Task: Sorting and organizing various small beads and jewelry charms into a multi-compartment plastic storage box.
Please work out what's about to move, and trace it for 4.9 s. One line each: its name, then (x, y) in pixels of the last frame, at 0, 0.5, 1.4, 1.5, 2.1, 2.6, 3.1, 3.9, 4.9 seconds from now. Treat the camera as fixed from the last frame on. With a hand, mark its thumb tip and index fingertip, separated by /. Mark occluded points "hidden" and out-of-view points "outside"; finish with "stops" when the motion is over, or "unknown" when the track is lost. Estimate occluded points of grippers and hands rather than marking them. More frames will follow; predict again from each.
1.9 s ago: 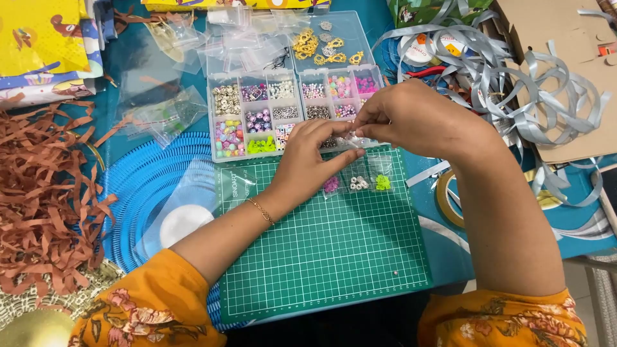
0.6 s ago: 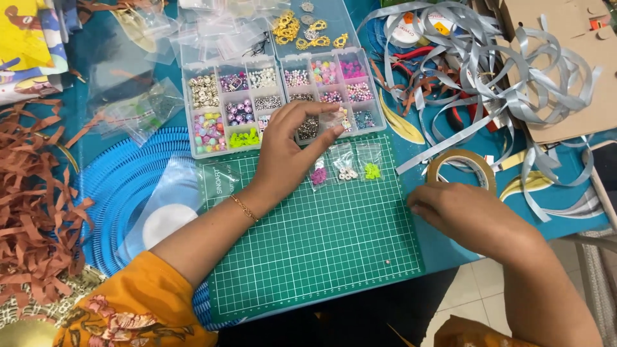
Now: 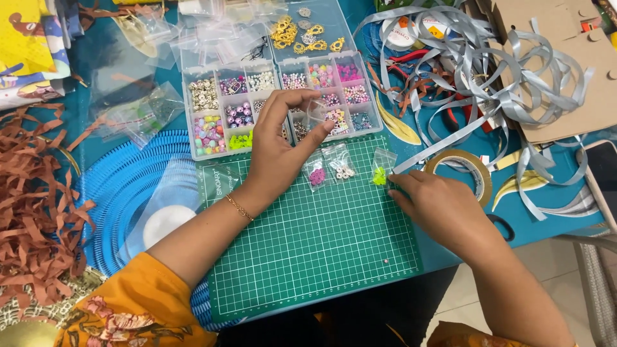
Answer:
small zip bag of silver-blue beads: (319, 115) (323, 116) (330, 125) (330, 126) (327, 133) (332, 146) (363, 174) (354, 156) (319, 171)
small zip bag of neon green beads: (382, 170) (365, 155) stops
small zip bag of white ring beads: (341, 165) (337, 165) (339, 187) (339, 187) (339, 187) (339, 187) (339, 187) (338, 182) (336, 170)
small zip bag of magenta beads: (315, 172) (315, 172) (315, 172) (315, 172) (315, 172) (315, 172) (315, 164) (314, 156) (320, 162)
left hand: (331, 122)/(317, 94) (336, 125)/(322, 93) (344, 138)/(334, 107) (345, 141)/(335, 109) (344, 141)/(332, 110) (334, 133)/(333, 132) (331, 200)/(322, 185) (328, 190)/(329, 176) outside
right hand: (397, 194)/(393, 179) (380, 191)/(352, 169) (359, 173)/(357, 169) (360, 169)/(358, 165) (337, 135)/(339, 124) (343, 134)/(340, 135) (372, 158)/(364, 160) (374, 143)/(367, 137) (238, 210)/(217, 166)

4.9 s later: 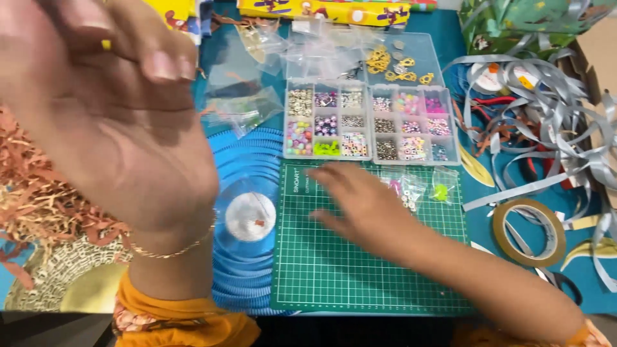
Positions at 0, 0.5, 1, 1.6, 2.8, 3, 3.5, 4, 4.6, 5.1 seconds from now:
small zip bag of silver-blue beads: (390, 197) (372, 201) stops
large clear plastic bag: (268, 198) (217, 132) (197, 136) stops
small zip bag for pastel beads: hidden hidden hidden (356, 59) (384, 125) (386, 126) (383, 128) (387, 121) (379, 130) (378, 132)
left hand: (191, 48)/(186, 31) (216, 39)/(217, 21) (285, 35)/(278, 14) (330, 84)/(327, 73) (378, 125)/(377, 118) (383, 128)/(373, 121) (379, 130)/(377, 130) (380, 130)/(380, 129) (375, 130)/(376, 131) (379, 133)/(373, 141)
right hand: (314, 217)/(308, 174) (222, 116)/(199, 91) (293, 71)/(296, 84) (366, 48)/(365, 44) (391, 129)/(388, 126) (391, 132)/(391, 131) (385, 137)/(384, 133) (383, 137)/(383, 131) (382, 136)/(386, 129) (381, 141)/(385, 136)

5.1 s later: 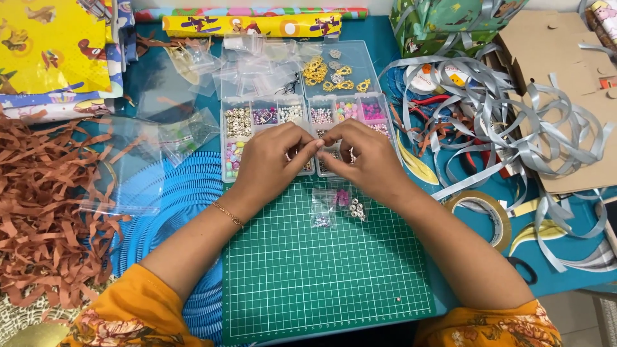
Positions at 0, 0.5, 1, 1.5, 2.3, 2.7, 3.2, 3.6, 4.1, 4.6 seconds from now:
small zip bag for pastel beads: (316, 140) (326, 138) (324, 138) (320, 146) (301, 124) (303, 128) (302, 130) (305, 127) (300, 124) (300, 122)
left hand: (317, 141)/(313, 149) (330, 151)/(321, 135) (330, 149)/(322, 122) (329, 153)/(326, 133) (313, 134)/(305, 109) (317, 141)/(311, 115) (318, 141)/(310, 115) (318, 138)/(309, 113) (315, 135)/(306, 108) (315, 135)/(306, 107)
right hand: (320, 148)/(324, 143) (337, 139)/(334, 140) (334, 142)/(332, 132) (324, 154)/(317, 150) (360, 120)/(357, 111) (363, 99)/(366, 91) (347, 111)/(346, 104) (330, 120)/(327, 105) (332, 114)/(324, 103) (351, 107)/(353, 104)

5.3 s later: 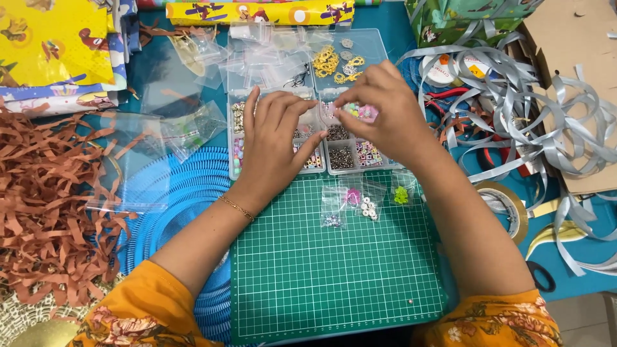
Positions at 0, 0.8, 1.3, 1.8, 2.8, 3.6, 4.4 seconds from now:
right hand: (333, 111)/(336, 103) (367, 114)/(366, 109) (360, 111)/(362, 106) (331, 111)/(326, 101) (374, 94)/(368, 93) (365, 99)/(365, 95) (332, 117)/(332, 105)

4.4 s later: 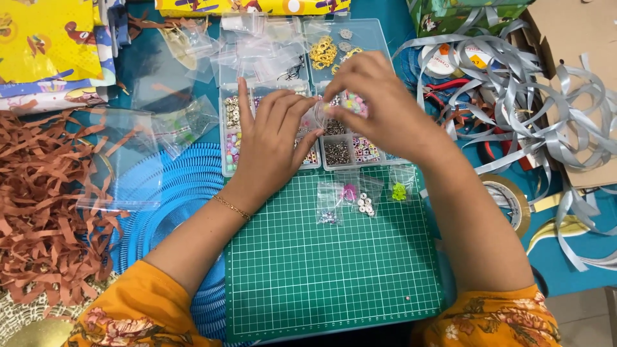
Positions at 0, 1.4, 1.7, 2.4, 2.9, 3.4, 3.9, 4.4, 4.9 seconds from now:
small zip bag for pastel beads: (315, 116) (331, 145) (312, 212) (311, 201) stops
small clear zip bag: hidden hidden hidden hidden hidden (283, 56) (274, 57) (314, 110) (332, 126)
left hand: (325, 129)/(315, 99) (316, 116)/(318, 113) (282, 99)/(295, 92) (228, 56)/(241, 62) (229, 73)/(230, 65) (226, 79)/(227, 64) (248, 78)/(241, 60) (294, 93)/(294, 96) (324, 138)/(322, 132)
right hand: (327, 111)/(328, 100) (340, 142)/(335, 139) (316, 198)/(315, 198) (328, 211)/(324, 197) (320, 123)/(317, 109) (292, 64)/(284, 54) (291, 54)/(290, 55) (327, 125)/(322, 122) (333, 128)/(333, 131)

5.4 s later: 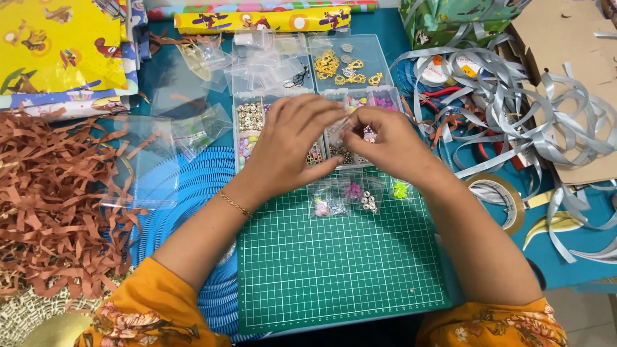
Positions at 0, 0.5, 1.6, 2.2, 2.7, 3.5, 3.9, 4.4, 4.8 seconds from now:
small clear zip bag: (337, 133) (327, 126) (315, 129) (224, 106) (233, 165) (214, 160) (215, 161) (224, 162) (221, 160)
left hand: (340, 153)/(344, 116) (335, 142)/(326, 113) (328, 127)/(324, 108) (246, 119)/(222, 87) (245, 176)/(225, 151) (231, 167)/(209, 145) (235, 167)/(215, 142) (243, 172)/(223, 144) (241, 169)/(222, 142)
right hand: (341, 136)/(344, 139) (339, 133)/(339, 124) (321, 141)/(314, 124) (255, 167)/(257, 155) (238, 166)/(232, 155) (267, 158)/(264, 155) (265, 148)/(257, 140) (254, 155)/(251, 149) (263, 137)/(258, 135)

